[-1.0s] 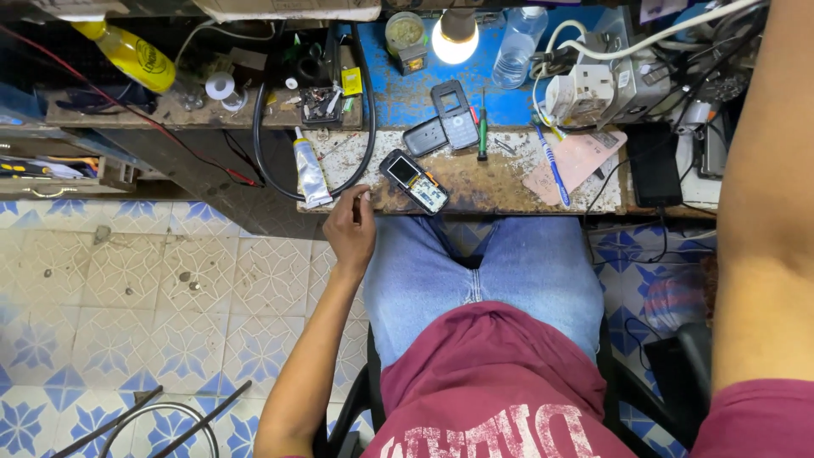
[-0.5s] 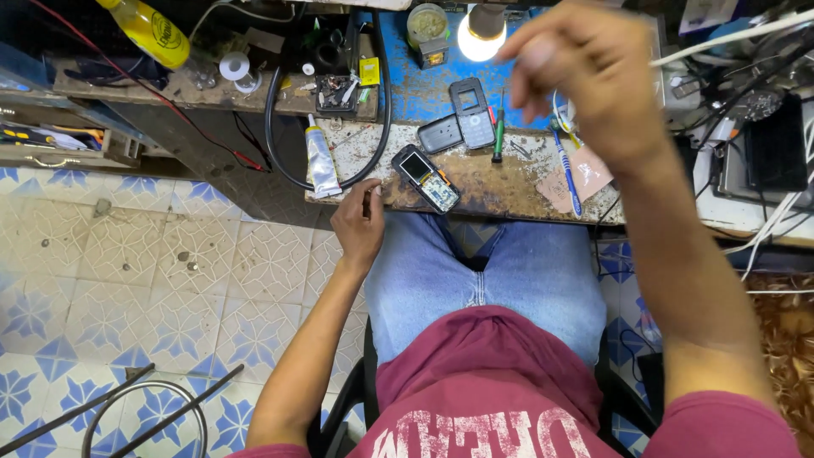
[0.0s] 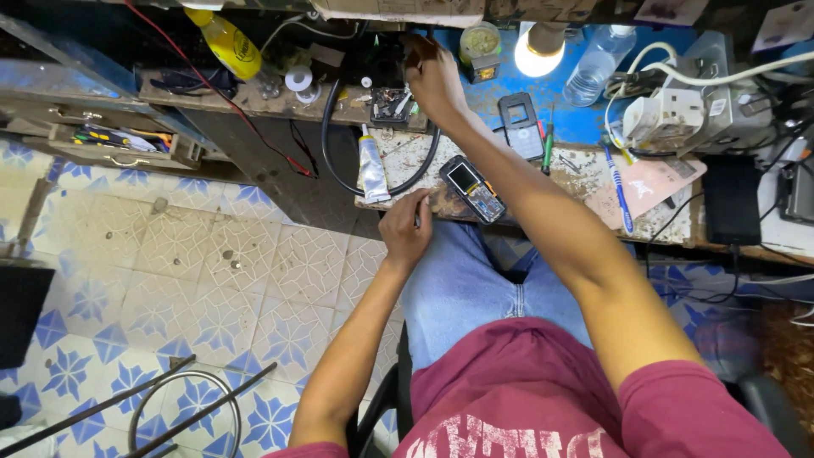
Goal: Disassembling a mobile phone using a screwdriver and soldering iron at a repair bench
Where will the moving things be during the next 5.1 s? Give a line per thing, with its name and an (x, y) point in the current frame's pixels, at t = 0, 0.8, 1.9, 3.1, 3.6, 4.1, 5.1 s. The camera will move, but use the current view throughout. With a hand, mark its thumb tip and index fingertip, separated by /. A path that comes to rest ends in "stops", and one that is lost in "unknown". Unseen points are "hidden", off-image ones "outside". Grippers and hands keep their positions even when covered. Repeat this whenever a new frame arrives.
metal tweezers: hidden (539, 99) (636, 129) (505, 253) (506, 253) (512, 253) (516, 258)
left hand: (423, 198)/(428, 191) (424, 198)/(427, 191) (434, 199)/(437, 193) (493, 237)/(496, 231) (497, 244)/(498, 238) (496, 238)/(497, 241) (458, 216)/(464, 224)
right hand: (417, 67)/(401, 38) (593, 95)/(578, 92) (747, 118)/(701, 119) (515, 269)/(508, 262) (520, 267)/(514, 261) (526, 265)/(525, 263) (524, 271)/(534, 267)

